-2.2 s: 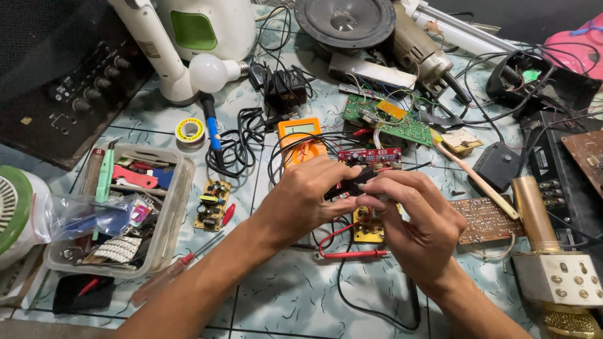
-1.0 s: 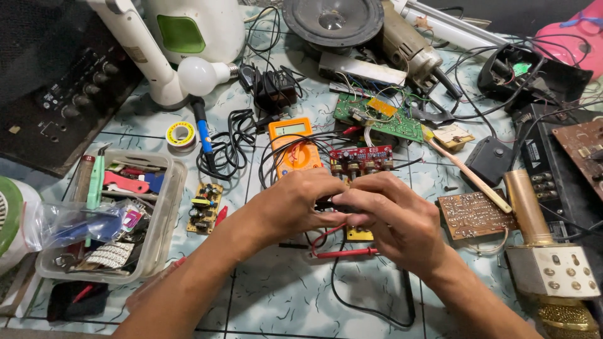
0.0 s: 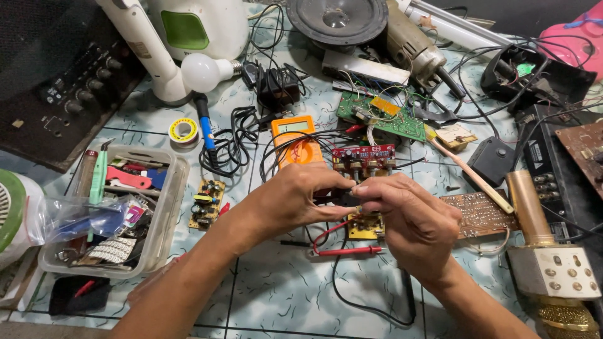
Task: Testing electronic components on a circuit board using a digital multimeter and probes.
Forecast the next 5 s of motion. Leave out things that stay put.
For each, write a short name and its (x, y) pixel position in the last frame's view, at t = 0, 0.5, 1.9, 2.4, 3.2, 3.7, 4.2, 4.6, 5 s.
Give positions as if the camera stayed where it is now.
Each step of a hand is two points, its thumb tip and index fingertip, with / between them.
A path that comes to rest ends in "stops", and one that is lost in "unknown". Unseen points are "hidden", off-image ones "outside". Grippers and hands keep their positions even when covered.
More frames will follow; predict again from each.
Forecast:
right hand: (384, 193)/(361, 193) (347, 210)/(349, 199) (360, 199)/(361, 194) (359, 196)/(363, 192) (348, 205)/(356, 197) (359, 198)/(354, 201) (357, 199)/(368, 187) (364, 194)/(355, 192) (366, 192)/(349, 178)

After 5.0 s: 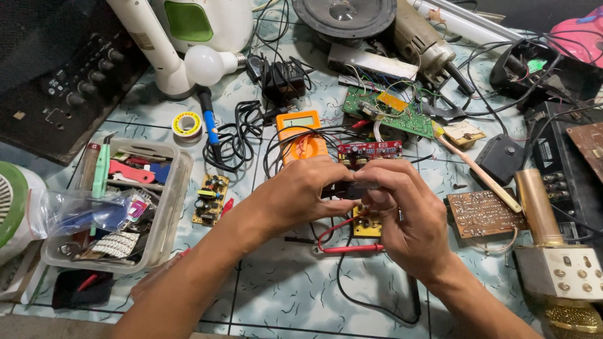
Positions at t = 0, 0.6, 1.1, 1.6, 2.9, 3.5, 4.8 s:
small black plastic adapter: (343, 190) (339, 189) (338, 186) (337, 185) (342, 178) (345, 170) (345, 162)
small gray precision screwdriver: (367, 186) (368, 183) (364, 174) (359, 184) (368, 171) (359, 173) (356, 175)
left hand: (359, 202)/(355, 186) (355, 205)/(352, 183) (350, 202)/(353, 175) (350, 201)/(350, 173) (347, 195)/(343, 173) (342, 186)/(338, 168) (335, 161)/(343, 151)
right hand: (375, 188)/(357, 175) (359, 186)/(356, 172) (356, 183)/(373, 154) (359, 192)/(358, 173) (374, 180)/(375, 159) (380, 188)/(369, 169) (361, 191)/(361, 175)

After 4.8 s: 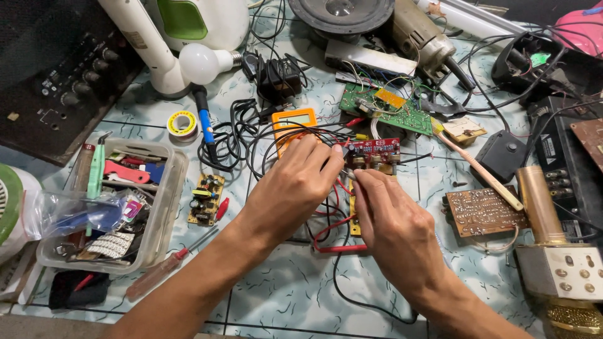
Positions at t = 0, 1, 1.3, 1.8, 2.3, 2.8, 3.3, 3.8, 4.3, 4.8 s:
small black plastic adapter: (339, 160) (342, 158) (344, 158) (344, 156) (346, 156) (346, 157) (347, 156) (350, 155) (347, 159) (345, 184)
small gray precision screwdriver: (351, 174) (350, 176) (351, 173) (353, 175) (361, 176) (352, 173) (352, 173) (360, 177) (353, 174) (370, 190)
left hand: (329, 160)/(337, 149) (330, 162)/(337, 153) (331, 164)/(340, 150) (332, 163)/(339, 150) (335, 164)/(342, 148) (339, 171)/(344, 150) (341, 170)/(344, 152) (344, 169)/(347, 150) (339, 177)/(344, 152) (356, 196)/(353, 166)
right hand: (356, 190)/(355, 174) (354, 187)/(355, 173) (362, 187)/(358, 178) (358, 186)/(358, 173) (369, 186)/(367, 158) (365, 188)/(357, 177) (359, 189)/(358, 175) (365, 187)/(364, 161) (368, 192)/(358, 176) (358, 197)/(378, 187)

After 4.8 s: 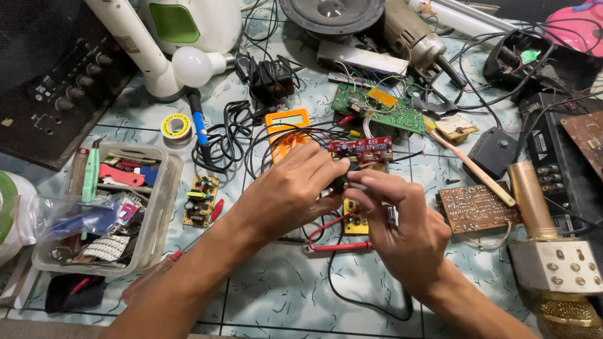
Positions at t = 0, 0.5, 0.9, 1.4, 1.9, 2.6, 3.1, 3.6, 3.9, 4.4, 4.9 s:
small black plastic adapter: (337, 183) (335, 194) (332, 194) (325, 195) (333, 191) (333, 188) (331, 182) (331, 181) (330, 182) (334, 179) (324, 182)
small gray precision screwdriver: (361, 187) (372, 195) (371, 193) (369, 190) (367, 187) (364, 187) (362, 189) (356, 190) (359, 190) (353, 186) (355, 183)
left hand: (349, 194)/(345, 165) (350, 207)/(334, 186) (351, 211)/(343, 187) (344, 206)/(333, 191) (347, 205)/(348, 184) (347, 199)/(345, 180) (348, 199)/(346, 172) (347, 199)/(345, 171) (345, 195)/(344, 171) stops
right hand: (349, 195)/(369, 185) (354, 203)/(391, 188) (344, 206)/(348, 191) (374, 189)/(349, 196) (380, 183)/(366, 176) (382, 185)/(367, 175) (367, 194)/(368, 178) (363, 197)/(344, 201) (390, 187)/(366, 174) (368, 195)/(348, 193) (368, 196)/(354, 203)

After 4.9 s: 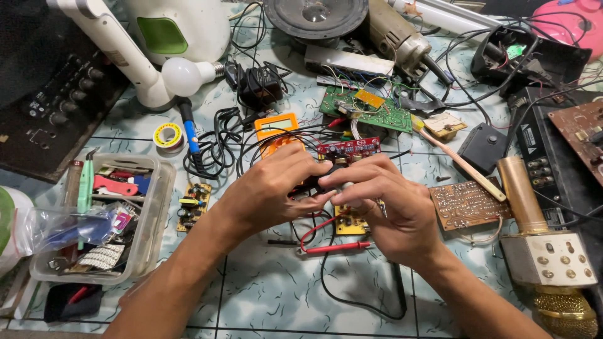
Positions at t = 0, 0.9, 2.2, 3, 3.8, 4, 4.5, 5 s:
small black plastic adapter: (311, 185) (310, 184) (317, 189) (324, 184) stops
small gray precision screwdriver: (337, 185) (341, 180) hidden hidden (354, 193) (355, 193) (338, 186) hidden
right hand: (351, 197)/(336, 204) (361, 187)/(336, 175) (371, 185)/(341, 185) (366, 193)/(351, 183) (351, 205)/(363, 187) (351, 203)/(360, 188) (368, 196)/(346, 188) (368, 194)/(355, 195)

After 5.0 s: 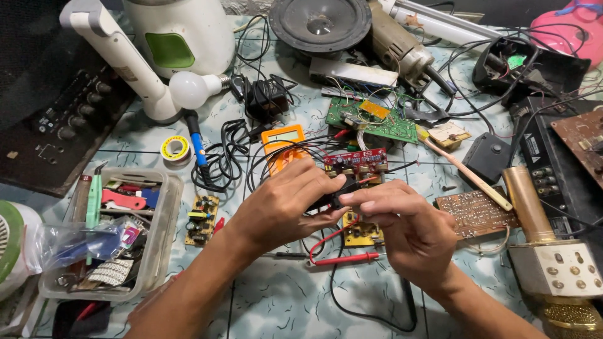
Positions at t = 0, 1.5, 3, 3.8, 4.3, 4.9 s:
small black plastic adapter: (333, 195) (321, 162) (338, 169) stops
small gray precision screwdriver: hidden (333, 193) (336, 202) (338, 201) stops
left hand: (346, 206)/(343, 182) (324, 176)/(322, 152) (327, 177)/(342, 165) (334, 179)/(337, 157) (337, 183)/(336, 159) (338, 184)/(337, 165)
right hand: (380, 209)/(367, 210) (342, 213)/(342, 182) (338, 207)/(324, 212) (341, 204)/(327, 214) stops

